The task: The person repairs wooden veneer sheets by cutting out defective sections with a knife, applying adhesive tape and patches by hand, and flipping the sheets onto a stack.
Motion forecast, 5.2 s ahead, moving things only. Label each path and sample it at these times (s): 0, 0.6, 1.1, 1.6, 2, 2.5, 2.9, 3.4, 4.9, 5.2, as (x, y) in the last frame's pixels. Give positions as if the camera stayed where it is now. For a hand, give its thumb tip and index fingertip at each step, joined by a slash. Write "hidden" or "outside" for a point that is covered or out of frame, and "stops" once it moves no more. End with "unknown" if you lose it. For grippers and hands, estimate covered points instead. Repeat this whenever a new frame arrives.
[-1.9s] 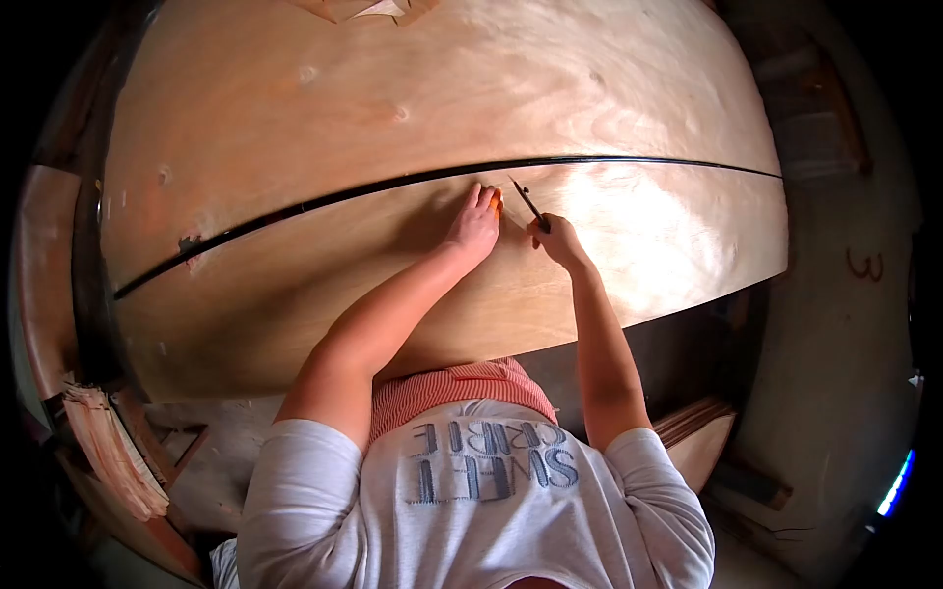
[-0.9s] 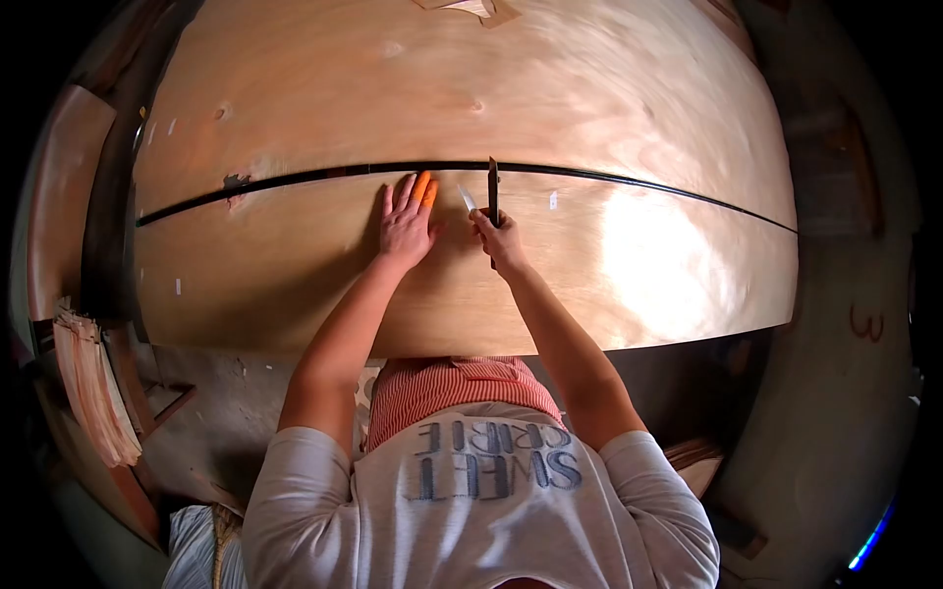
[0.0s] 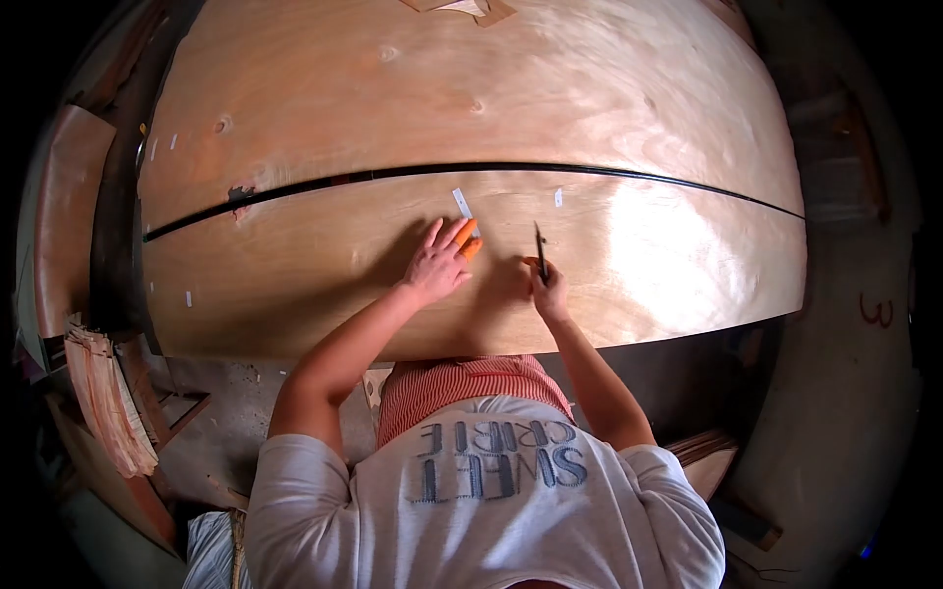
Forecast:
black utility knife: (541, 256) (574, 285) (589, 277) (530, 266) (519, 259) (492, 124) (476, 14) (406, 19) (311, 282) (323, 279)
veneer scrap with leaf-shaped cutouts: (460, 9) (460, 9) (460, 9) (460, 9) (460, 9) (460, 9) (460, 9) outside (273, 248) (303, 246)
white tape strip: (463, 206) (449, 224) stops
left hand: (469, 276)/(475, 245) (523, 240)/(521, 201) (462, 230)/(445, 194) (297, 221)/(263, 204) (299, 246)/(263, 222) (278, 240)/(251, 218) (276, 243)/(260, 221) (273, 245)/(257, 221) (166, 218)/(165, 212) (236, 302)/(240, 283)
right hand: (531, 264)/(526, 262) (563, 294)/(560, 278) (576, 285)/(571, 278) (516, 279)/(511, 272) (505, 273)/(501, 267) (478, 139)/(474, 134) (458, 26)/(483, 16) (397, 34)/(409, 34) (295, 276)/(294, 269) (310, 273)/(311, 269)

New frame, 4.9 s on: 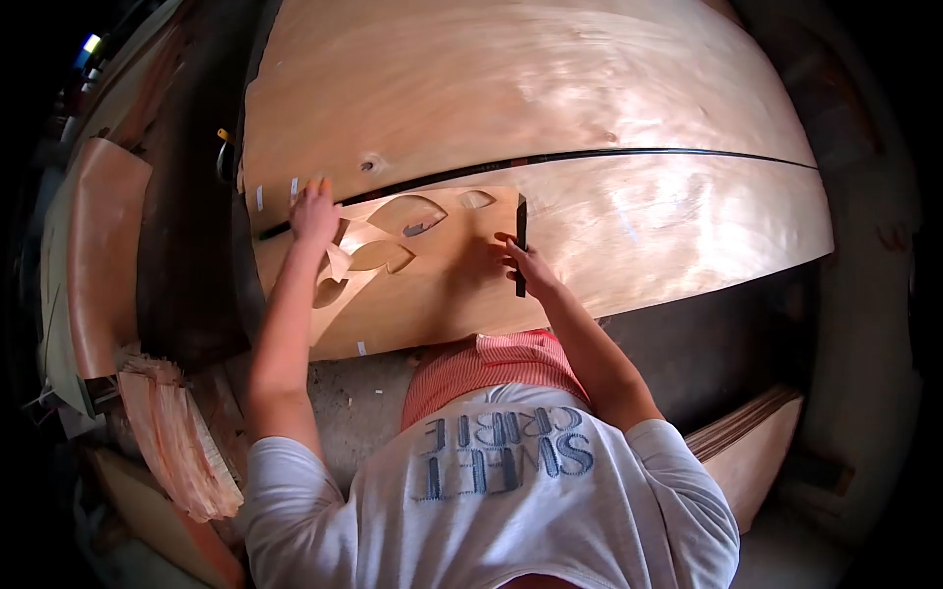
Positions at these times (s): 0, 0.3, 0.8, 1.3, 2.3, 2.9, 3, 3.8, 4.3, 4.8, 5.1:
black utility knife: (522, 246) (518, 248) (531, 264) (513, 203) (478, 235) (442, 252) (423, 256) (443, 245) (438, 209) (399, 221) (427, 197)
veneer scrap with leaf-shaped cutouts: (405, 247) (435, 243) (443, 238) (408, 219) (409, 235) (415, 240) stops
left hand: (331, 197)/(326, 192) (436, 275)/(443, 254) (439, 258)/(439, 255) (367, 259)/(374, 254) (410, 252)/(403, 231) (381, 254)/(358, 236) (379, 254)/(358, 235) (389, 245)/(358, 227) stops
right hand: (507, 241)/(497, 239) (506, 243)/(501, 242) (519, 258)/(509, 254) (497, 214)/(486, 216) (467, 241)/(465, 249) (453, 267)/(444, 241) (441, 269)/(427, 241) (482, 242)/(446, 244) (468, 188)/(429, 211) (421, 199)/(396, 224) (457, 185)/(424, 198)

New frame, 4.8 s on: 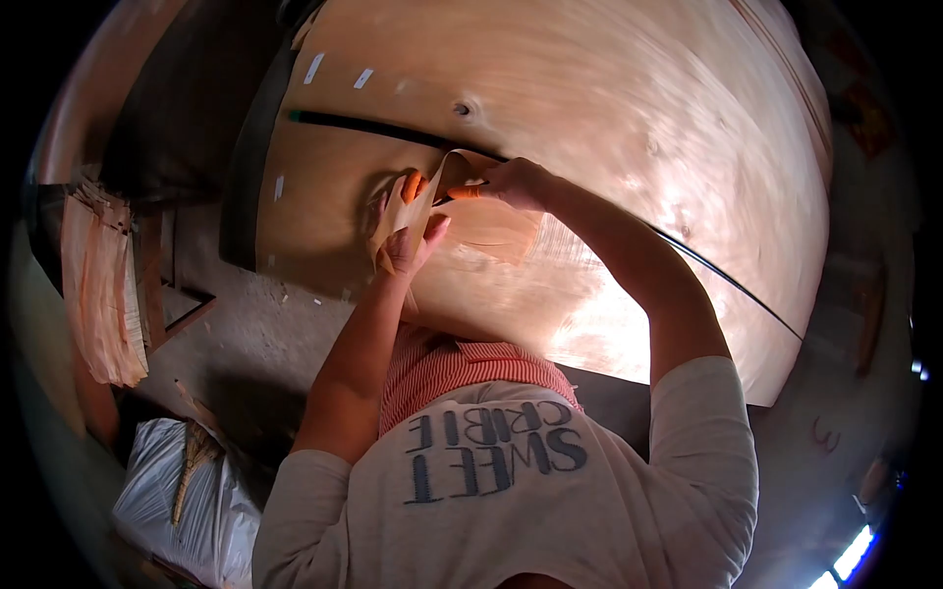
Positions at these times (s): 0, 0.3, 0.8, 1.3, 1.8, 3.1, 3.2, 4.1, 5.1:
black utility knife: (463, 193) (511, 193) (521, 233) (521, 281) (571, 231) (524, 238) (523, 238) (522, 238) (615, 373)
veneer scrap with leaf-shaped cutouts: (460, 209) (464, 207) (465, 207) (471, 209) (463, 208) (382, 220) (327, 232) hidden hidden
left hand: (446, 222)/(422, 182) (444, 223)/(420, 186) (465, 231)/(479, 210) (467, 230)/(483, 209) (463, 231)/(479, 208) (353, 215)/(332, 193) (280, 243)/(258, 228) (482, 273)/(484, 230) (488, 285)/(494, 242)
right hand: (500, 185)/(458, 194) (549, 200)/(508, 192) (533, 254)/(536, 254) (521, 295)/(520, 297) (555, 227)/(549, 227) (533, 221)/(507, 216) (531, 220)/(506, 217) (526, 222)/(510, 222) (625, 363)/(611, 355)

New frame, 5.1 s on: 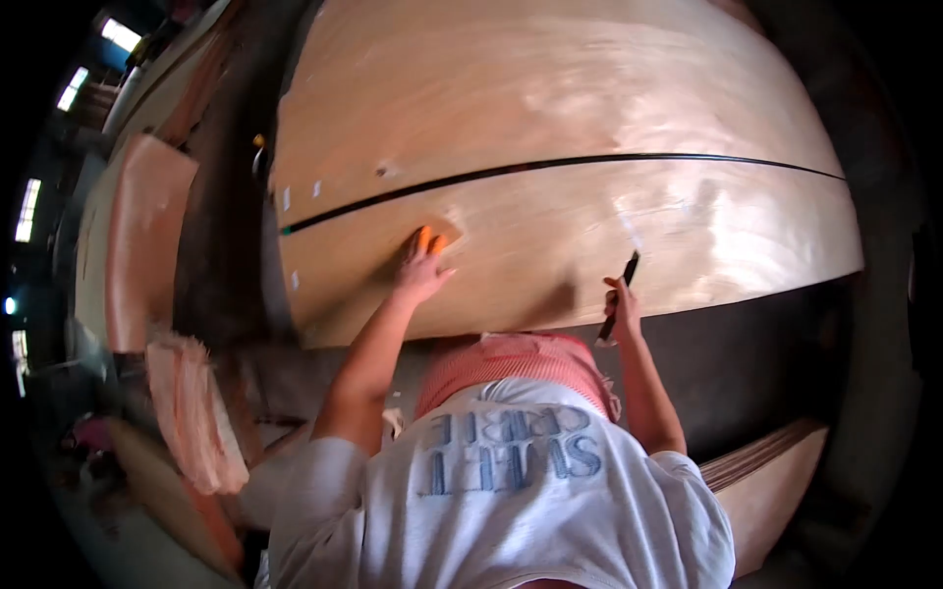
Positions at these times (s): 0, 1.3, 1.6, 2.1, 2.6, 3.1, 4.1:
black utility knife: (619, 294) hidden hidden (882, 233) hidden hidden (755, 227)
white tape strip: hidden hidden hidden (898, 189) hidden hidden (737, 232)

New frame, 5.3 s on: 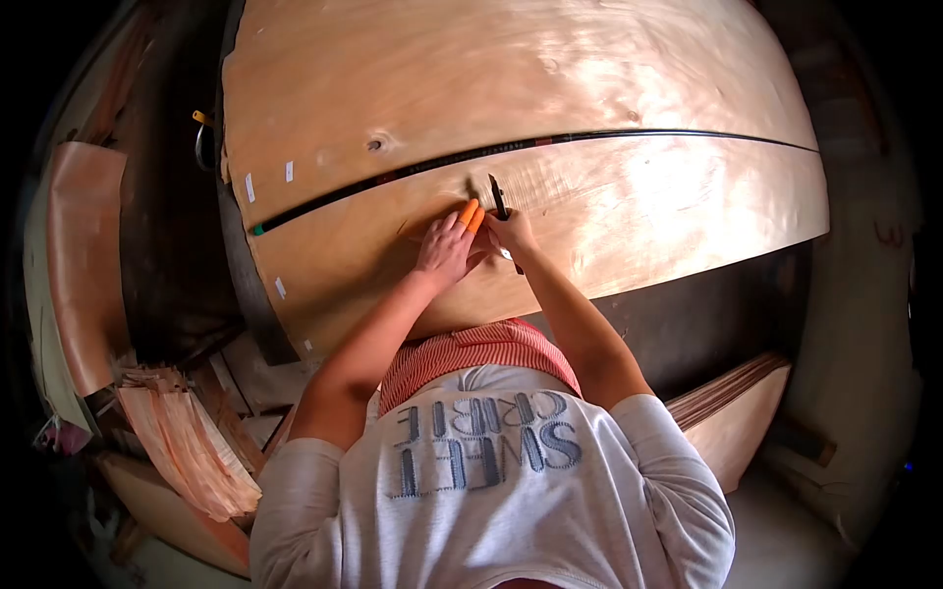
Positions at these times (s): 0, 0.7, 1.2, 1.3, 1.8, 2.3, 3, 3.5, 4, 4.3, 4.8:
black utility knife: (505, 221) (556, 241) (556, 292) (554, 287) (552, 291) (540, 287) (538, 292) (510, 276) (459, 242) (443, 230) (425, 224)
leaf-shaped veneer patch: (460, 227) (460, 227) (444, 218) (442, 218) (442, 219) stops
leaf-shaped veneer piece with knot hole: hidden hidden (441, 247) (435, 241) (404, 210) (269, 197) stops
white tape strip: (502, 250) (570, 276) (533, 278) (531, 274) (530, 273) (519, 269) (519, 273) (492, 265) (438, 243) (434, 241) (416, 236)
left hand: (480, 253)/(473, 220) (478, 267)/(487, 233) (426, 239)/(438, 243) (435, 238)/(428, 236) (377, 226)/(374, 218) (421, 255)/(410, 219) (464, 277)/(454, 233) (441, 282)/(422, 243) (431, 287)/(415, 249) (429, 286)/(411, 248) (412, 280)/(388, 247)
right hand: (483, 213)/(486, 220) (552, 249)/(554, 256) (536, 287)/(534, 294) (534, 282)/(532, 289) (532, 286)/(530, 292) (518, 282)/(518, 289) (518, 286)/(516, 293) (489, 275)/(490, 282) (440, 254)/(446, 257) (424, 239)/(430, 239) (411, 239)/(422, 242)

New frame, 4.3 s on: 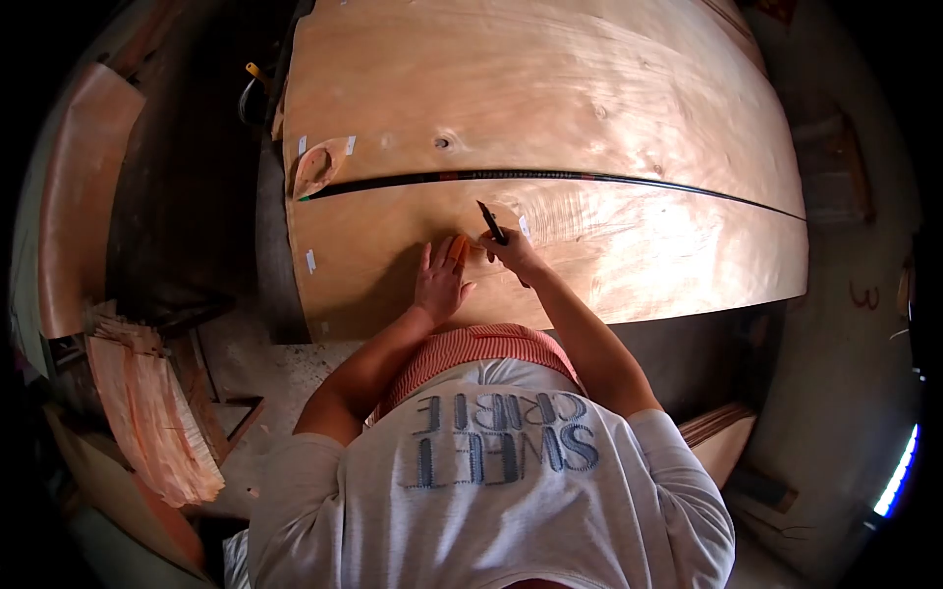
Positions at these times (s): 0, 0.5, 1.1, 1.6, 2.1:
black utility knife: (498, 236) (475, 228) (508, 202) (518, 216) (522, 271)
white tape strip: (477, 246) (459, 238) (484, 222) (502, 210) hidden
left hand: (471, 286)/(465, 247) (459, 277)/(445, 241) (467, 272)/(455, 235) (479, 231)/(482, 212) (490, 279)/(493, 256)
right hand: (480, 240)/(482, 242) (459, 240)/(467, 245) (497, 215)/(497, 222) (517, 220)/(524, 224) (508, 260)/(505, 270)

